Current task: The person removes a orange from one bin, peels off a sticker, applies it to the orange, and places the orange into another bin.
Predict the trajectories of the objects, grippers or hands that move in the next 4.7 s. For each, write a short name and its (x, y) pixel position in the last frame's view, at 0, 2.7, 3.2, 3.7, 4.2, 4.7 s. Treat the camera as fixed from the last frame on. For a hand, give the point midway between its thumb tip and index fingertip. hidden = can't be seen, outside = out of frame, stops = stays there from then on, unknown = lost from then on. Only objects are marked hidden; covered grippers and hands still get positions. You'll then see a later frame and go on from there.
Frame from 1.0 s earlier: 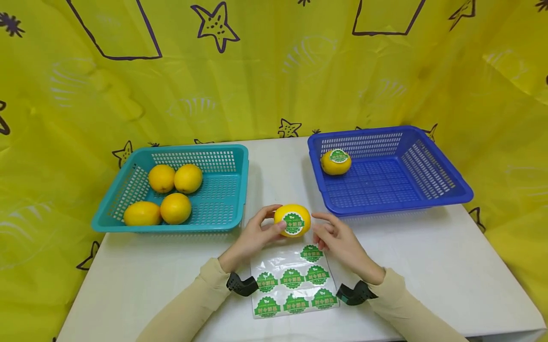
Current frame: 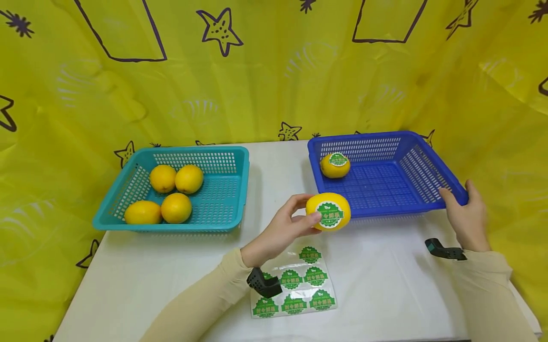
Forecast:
round orange with green label: (328, 212) hidden (373, 163) (367, 161) stops
left hand: (322, 205) (377, 154) (379, 144) (287, 162) (131, 180) (96, 201)
right hand: (465, 184) (462, 188) (461, 188) (427, 172) (280, 189) (181, 192)

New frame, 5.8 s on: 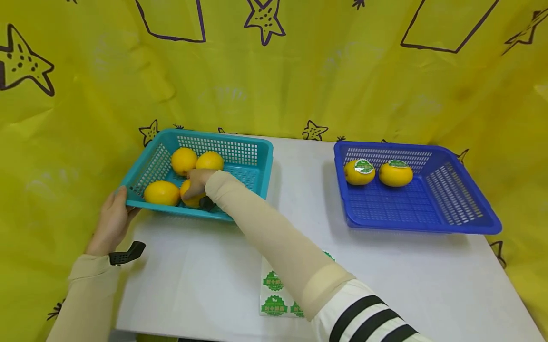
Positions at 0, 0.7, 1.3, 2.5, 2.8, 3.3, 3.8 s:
deep-colored orange: (193, 193) (203, 179) (254, 193) (300, 229) (301, 228) stops
left hand: (131, 185) (131, 186) (132, 187) (134, 188) (131, 186) (123, 176) (198, 201)
right hand: (189, 190) (204, 174) (259, 186) (306, 226) (307, 225) (305, 223) (316, 226)

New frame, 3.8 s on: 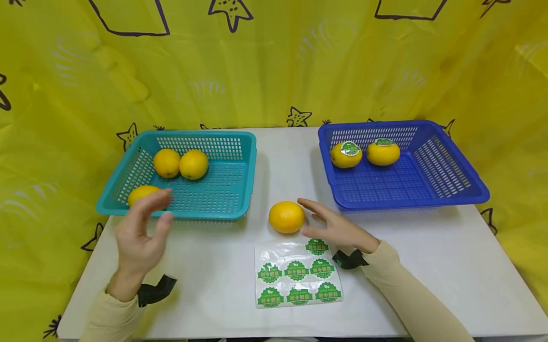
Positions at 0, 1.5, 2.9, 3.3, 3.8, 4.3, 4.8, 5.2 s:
round green sticker: (317, 246) (318, 248) (298, 247) (291, 231) (288, 217) stops
left hand: (170, 204) (274, 253) (287, 250) (283, 233) (281, 218) stops
right hand: (304, 216) (323, 246) (310, 245) (308, 229) (302, 219) stops

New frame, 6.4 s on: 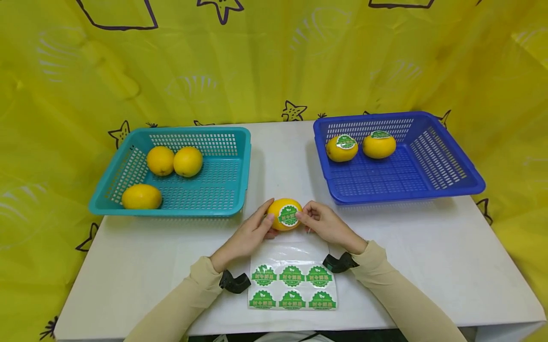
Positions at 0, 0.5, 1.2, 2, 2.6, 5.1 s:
deep-colored orange: (284, 215) (285, 215) (289, 220) (357, 172) (422, 122) hidden
round green sticker: (289, 216) (289, 217) (294, 222) (361, 170) (431, 113) hidden
left hand: (278, 208) (278, 206) (282, 210) (343, 161) (410, 117) unknown
right hand: (303, 218) (309, 219) (424, 188) (475, 176) stops

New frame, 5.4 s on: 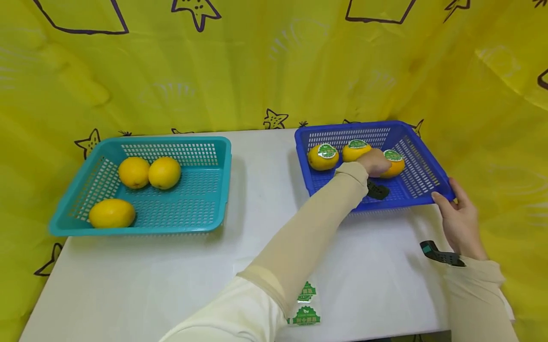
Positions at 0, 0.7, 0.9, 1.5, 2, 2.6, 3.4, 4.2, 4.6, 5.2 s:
oval yellow orange: (112, 214) (112, 214) (112, 214) (112, 214) (112, 214) (112, 214) (109, 212) (109, 208) (131, 210) (250, 218)
right hand: (449, 185) (453, 184) (447, 177) (286, 193) (145, 198) (116, 207) (113, 218) (110, 203) (135, 203) (255, 212)

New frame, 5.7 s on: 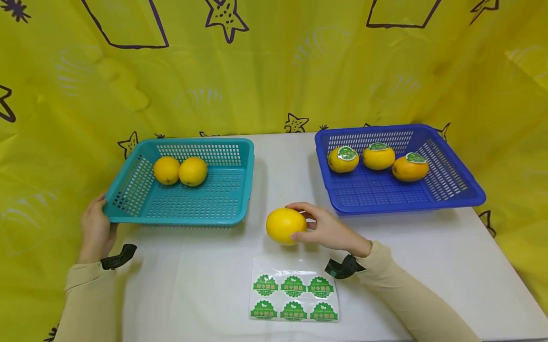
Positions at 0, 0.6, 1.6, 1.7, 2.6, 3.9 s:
left hand: (109, 193) (114, 194) (106, 195) (100, 196) (204, 233) (260, 269)
right hand: (291, 222) (292, 220) (294, 219) (294, 219) (299, 226) (274, 277)

